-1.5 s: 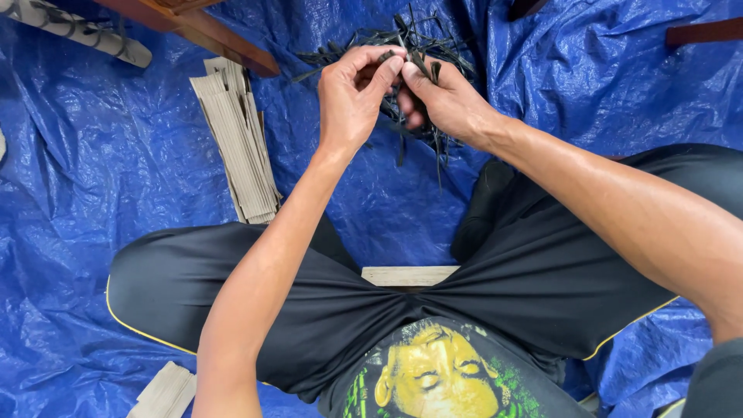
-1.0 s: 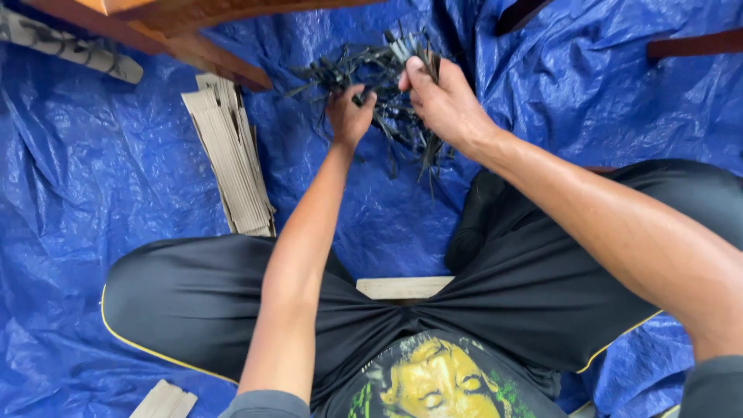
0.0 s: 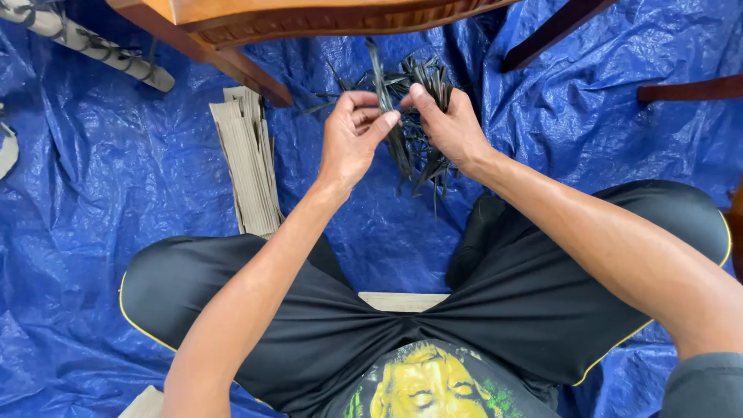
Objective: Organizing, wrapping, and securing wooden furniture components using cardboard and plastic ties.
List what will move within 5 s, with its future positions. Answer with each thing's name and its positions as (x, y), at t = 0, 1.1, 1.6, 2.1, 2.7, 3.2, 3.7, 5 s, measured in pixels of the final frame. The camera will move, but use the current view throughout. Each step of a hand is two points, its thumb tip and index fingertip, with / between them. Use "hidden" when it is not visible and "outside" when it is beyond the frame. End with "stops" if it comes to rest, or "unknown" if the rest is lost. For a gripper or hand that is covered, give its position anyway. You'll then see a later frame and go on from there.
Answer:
small bundle of dark plastic ties: (432, 88) (412, 97) (410, 99) (428, 104) (410, 93) (411, 97) (401, 114) (455, 61)
left hand: (391, 114)/(377, 101) (403, 139)/(407, 151) (409, 143)/(409, 149) (421, 177)/(416, 176) (338, 111)/(332, 111) (351, 100)/(354, 88) (353, 88)/(365, 87) (316, 70)/(311, 81)
right hand: (416, 88)/(409, 111) (404, 98)/(397, 119) (403, 95)/(391, 102) (417, 79)/(412, 113) (397, 84)/(394, 115) (398, 87)/(390, 110) (382, 114)/(383, 135) (443, 62)/(453, 57)

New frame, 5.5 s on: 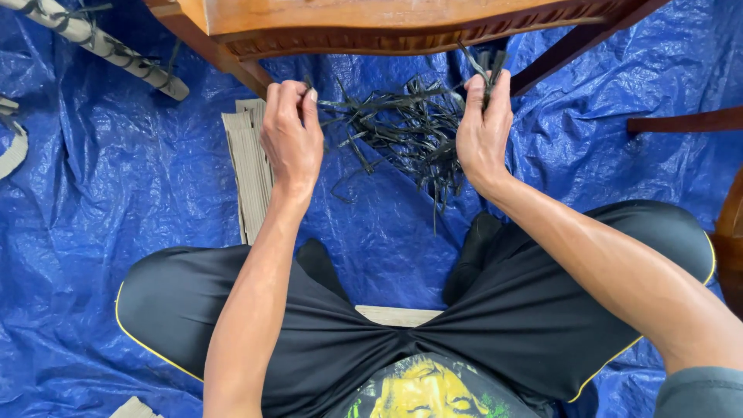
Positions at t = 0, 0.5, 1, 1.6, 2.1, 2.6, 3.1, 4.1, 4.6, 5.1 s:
small bundle of dark plastic ties: (485, 79) (457, 102) (416, 122) (465, 115) (482, 122) (444, 131) (454, 125) (457, 119) (446, 120) (436, 120)
left hand: (311, 91)/(305, 97) (326, 98)/(318, 103) (401, 127)/(392, 126) (373, 145)/(367, 138) (373, 132)/(369, 125) (423, 175)/(429, 166) (425, 220)/(434, 215) (356, 154)/(352, 146) (354, 143)/(353, 138) (400, 123)/(402, 118)
right hand: (480, 77)/(479, 83) (449, 95)/(442, 104) (406, 128)/(401, 124) (450, 116)/(448, 127) (457, 114)/(472, 133) (435, 110)/(416, 121) (444, 94)/(426, 111) (444, 108)/(440, 137) (436, 112)/(436, 136) (420, 125)/(425, 122)

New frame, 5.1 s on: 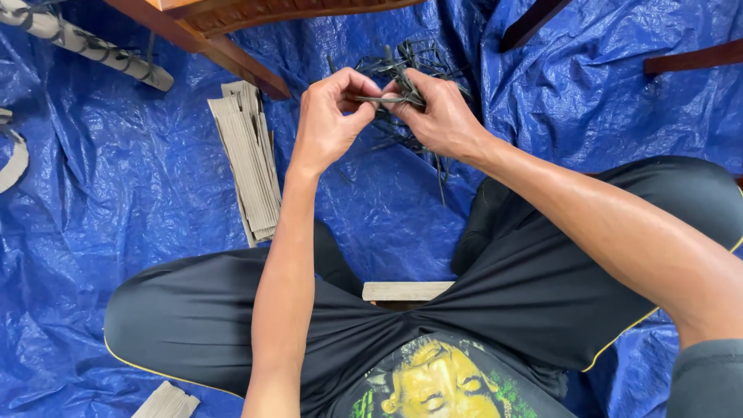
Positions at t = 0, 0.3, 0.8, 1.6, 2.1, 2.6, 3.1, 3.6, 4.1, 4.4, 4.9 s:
wooden armchair: (290, 9) (290, 9) (290, 9) (290, 9) (290, 9) (290, 9) (290, 9) (290, 9) (290, 9) outside outside
stack of corrugated cardboard strips: (247, 161) (247, 161) (247, 161) (247, 161) (247, 161) (247, 161) (255, 160) (221, 195) stops
small bundle of dark plastic ties: (409, 93) (401, 90) (437, 92) (443, 102) (470, 86) (434, 96) (401, 70) (532, 27) outside (629, 24) (614, 31)
left hand: (370, 100)/(371, 94) (376, 79)/(371, 66) (457, 159)/(445, 147) (369, 150)/(355, 161) (331, 163)/(334, 179) (253, 157)/(226, 153) (276, 171)/(250, 169) (225, 149)/(180, 147) (69, 27)/(68, 14) (61, 28)/outside (82, 52)/(130, 10)
right hand: (391, 100)/(397, 96) (384, 104)/(391, 116) (421, 52)/(419, 86) outside/(496, 22) outside/(514, 6) (440, 16)/(443, 58) (380, 62)/(407, 98) outside outside outside outside

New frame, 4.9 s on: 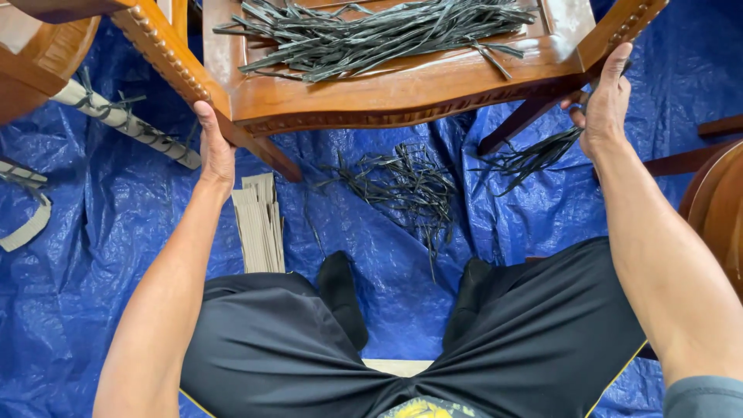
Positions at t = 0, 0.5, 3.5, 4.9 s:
wooden armchair: (406, 81) (405, 73) (370, 8) (370, 8)
large bundle of straight dark plastic ties: (371, 35) (371, 35) outside hidden
left hand: (196, 110)/(224, 93) (192, 97)/(206, 81) (341, 35)/outside (404, 59)/(405, 22)
right hand: (630, 47)/(583, 67) (624, 45)/(575, 64) (337, 13)/outside unknown

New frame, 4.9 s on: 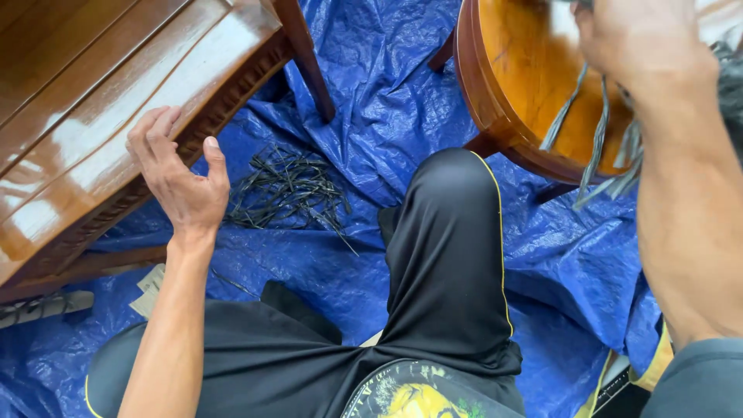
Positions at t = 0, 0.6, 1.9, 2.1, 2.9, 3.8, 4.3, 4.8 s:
wooden armchair: (128, 110) (128, 110) (103, 133) (93, 136) (86, 123) (56, 73) (29, 73) (17, 60)
left hand: (206, 143)/(175, 117) (120, 144)/(61, 135) outside outside outside outside/(18, 258) outside outside

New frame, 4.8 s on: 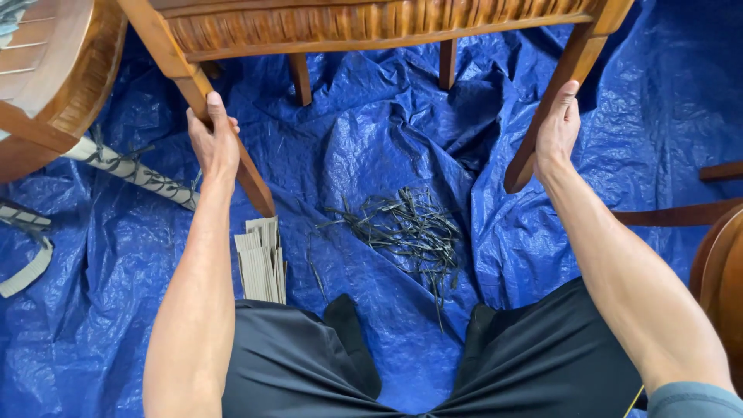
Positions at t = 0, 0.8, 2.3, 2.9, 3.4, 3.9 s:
wooden armchair: (389, 23) (381, 78) (233, 160) stops
stack of corrugated cardboard strips: (261, 261) (261, 261) (309, 235) (439, 215) (462, 213) (458, 198)
left hand: (213, 94)/(218, 109) (210, 93)/(218, 95) (317, 293)/(310, 267) (303, 255)/(282, 246) (335, 238)/(330, 237) (380, 245)/(387, 185)
right hand: (575, 85)/(545, 94) (583, 76)/(553, 91) (318, 292)/(326, 281) (467, 233)/(483, 214) (485, 239)/(499, 227) (489, 225)/(513, 204)

